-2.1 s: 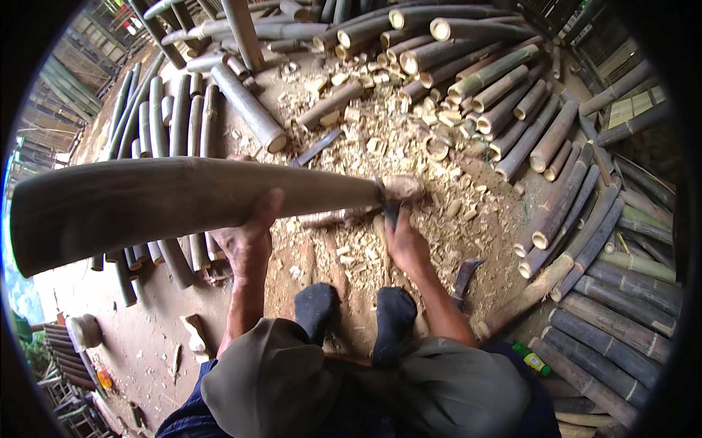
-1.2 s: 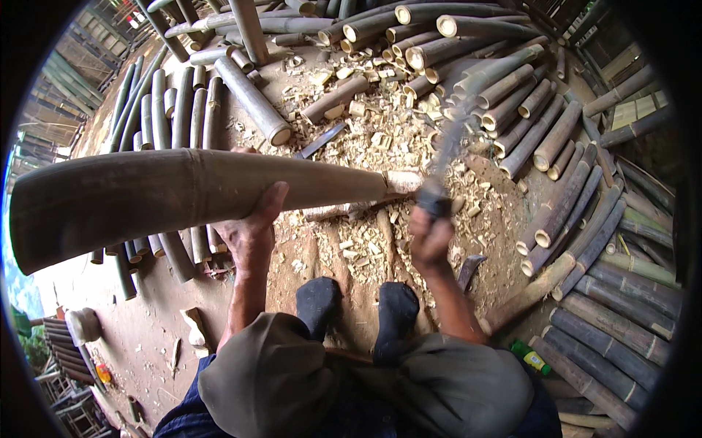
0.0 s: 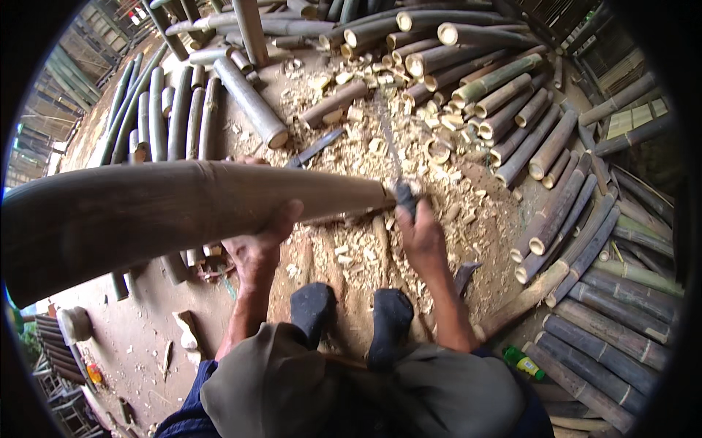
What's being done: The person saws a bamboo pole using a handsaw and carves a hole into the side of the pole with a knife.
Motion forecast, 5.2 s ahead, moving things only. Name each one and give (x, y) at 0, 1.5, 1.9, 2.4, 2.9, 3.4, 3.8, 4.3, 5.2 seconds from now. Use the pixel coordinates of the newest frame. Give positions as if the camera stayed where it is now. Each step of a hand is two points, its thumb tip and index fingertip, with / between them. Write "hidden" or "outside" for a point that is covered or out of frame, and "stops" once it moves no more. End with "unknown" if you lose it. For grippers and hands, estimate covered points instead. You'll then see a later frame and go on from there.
thick gray-brown bamboo pole: (225, 203) (245, 211) (243, 217) (248, 217) (240, 221) (240, 223) (244, 222) (249, 214) (297, 261)
machete with black wrapped handle: (395, 162) (417, 175) (408, 184) (399, 194) (390, 187) (388, 179) (399, 167) (404, 176) (478, 206)
left hand: (299, 201)/(249, 160) (262, 231)/(224, 175) (269, 234)/(226, 180) (272, 234)/(232, 179) (271, 237)/(229, 185) (266, 242)/(223, 189) (266, 241)/(222, 188) (244, 222)/(221, 190) (258, 271)/(275, 273)
right hand: (405, 212)/(414, 214) (416, 229)/(424, 226) (411, 224)/(421, 216) (404, 226)/(414, 227) (409, 221)/(419, 218) (399, 217)/(408, 214) (403, 218)/(414, 215) (408, 221)/(418, 216) (466, 231)/(474, 228)

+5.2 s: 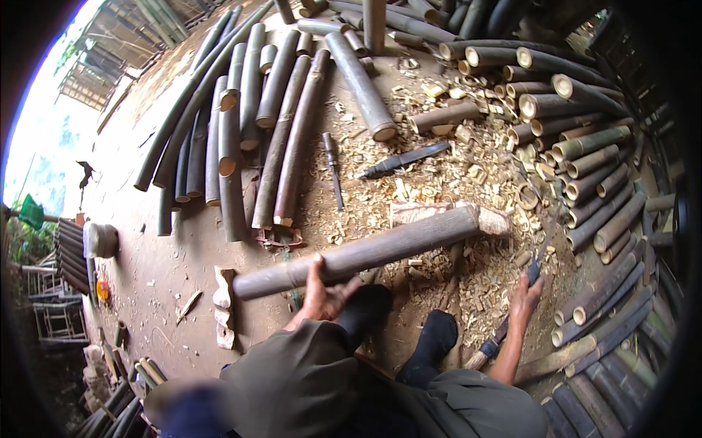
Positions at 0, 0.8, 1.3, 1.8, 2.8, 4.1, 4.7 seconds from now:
thick gray-brown bamboo pole: (356, 255) (378, 280) (378, 280) (370, 252) (366, 222) stops
machete with black wrapped handle: (540, 254) (543, 263) (543, 262) (539, 254) (535, 264) (478, 254) (468, 260)
notched wooden chopping block: (439, 212) (439, 212) (439, 212) (451, 214) (468, 249) stops
slender gray bamboo pole: (280, 140) (289, 121) (306, 84) stops
slender brown bamboo pole: (299, 135) (307, 116) (323, 79) stops
left hand: (322, 257)/(335, 262) (282, 176)/(285, 180) (351, 194)/(340, 179) (362, 266)/(374, 235) (382, 245)/(407, 213) (393, 255)/(403, 238) (392, 256)/(404, 238)
right hand: (523, 275)/(529, 274) (523, 291)/(532, 292) (524, 276)/(545, 263) (490, 242)/(499, 216) (518, 285)/(532, 289) (464, 297)/(480, 288) (466, 295)/(477, 291)

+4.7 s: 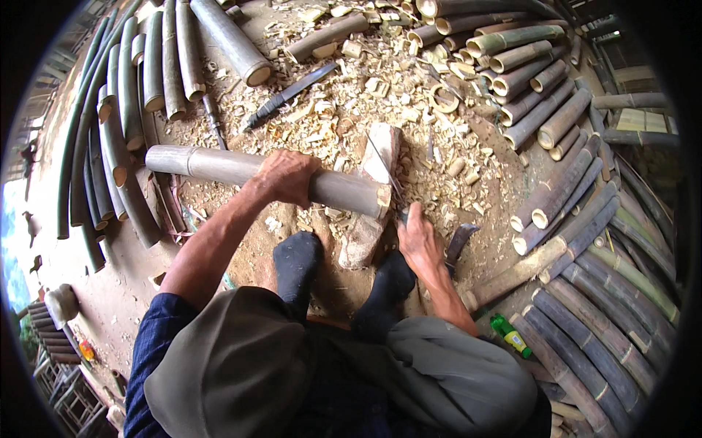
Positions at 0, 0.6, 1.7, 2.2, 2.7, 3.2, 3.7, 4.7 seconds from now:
machete with black wrapped handle: (388, 181) (391, 174) (385, 166) (388, 181) (393, 197) (393, 187) (389, 170) (395, 194)
left hand: (301, 200)/(309, 176) (303, 195)/(308, 174) (309, 189)/(311, 167) (308, 188)/(310, 166) (314, 189)/(319, 159) (297, 207)/(307, 173) (294, 199)/(302, 169) (299, 193)/(304, 167)

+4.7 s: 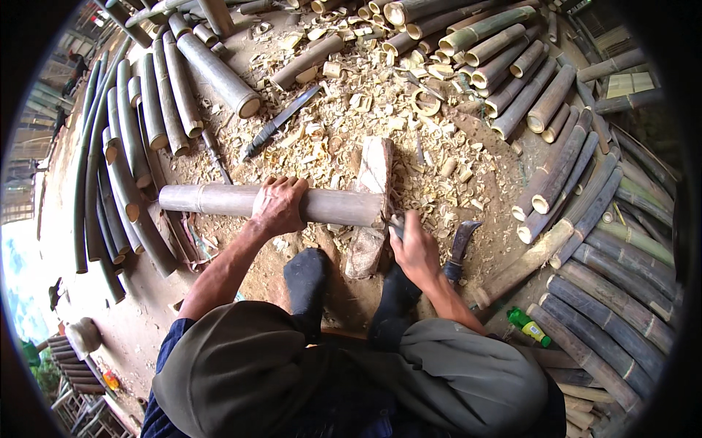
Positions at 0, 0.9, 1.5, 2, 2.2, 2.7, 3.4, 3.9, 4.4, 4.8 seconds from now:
machete with black wrapped handle: (388, 204) (388, 195) (381, 176) (396, 192) (386, 190) (386, 179) (376, 184) (378, 173) (385, 187) (390, 177)

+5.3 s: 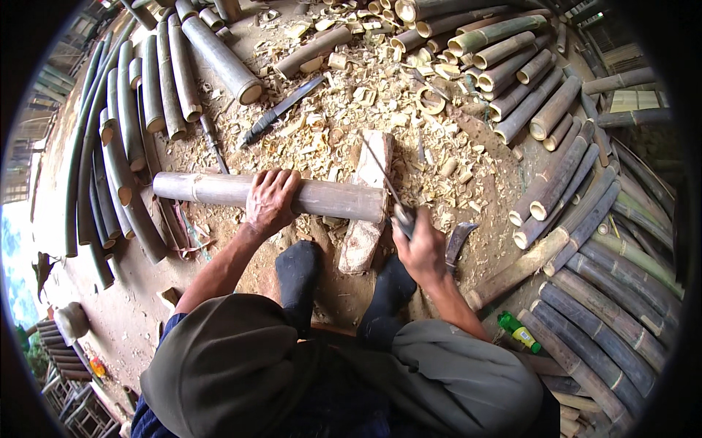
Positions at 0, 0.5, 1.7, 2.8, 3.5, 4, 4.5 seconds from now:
machete with black wrapped handle: (391, 189) (391, 189) (397, 197) (385, 167) (387, 188) (378, 177) (385, 175)
left hand: (297, 201)/(298, 178) (296, 198)/(297, 177) (293, 201)/(295, 183) (289, 217)/(300, 169) (290, 208)/(292, 183) (285, 213)/(292, 173) (285, 212)/(290, 184)

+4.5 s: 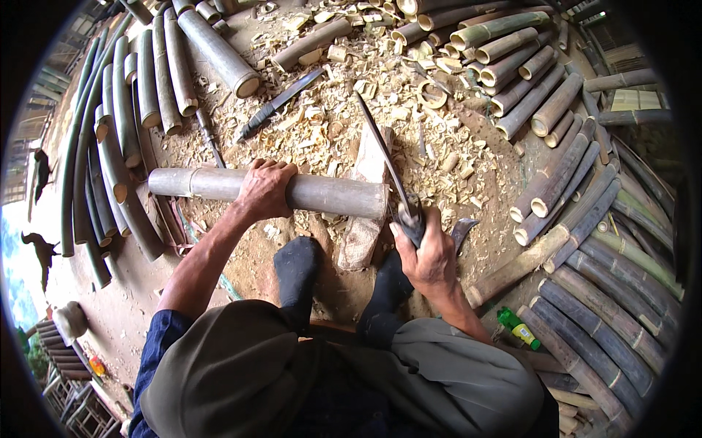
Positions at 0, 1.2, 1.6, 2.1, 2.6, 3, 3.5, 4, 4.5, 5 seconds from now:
machete with black wrapped handle: (392, 170) (394, 161) (394, 163) (399, 179) (395, 198) (399, 183) (393, 181) (399, 184) (392, 176) (438, 184)
left hand: (286, 206)/(292, 177) (292, 196)/(293, 175) (291, 195)/(293, 173) (292, 197)/(292, 171) (297, 196)/(298, 170) (295, 191)/(296, 168) (289, 206)/(293, 180) (292, 202)/(295, 175) (289, 198)/(290, 173) (282, 209)/(294, 164)
right hand: (398, 225)/(413, 210) (398, 218)/(413, 209) (401, 222)/(416, 213) (400, 225)/(416, 214) (400, 221)/(411, 214) (400, 223)/(413, 212) (404, 224)/(415, 220) (404, 217)/(419, 207) (398, 221)/(413, 213) (427, 211)/(436, 212)

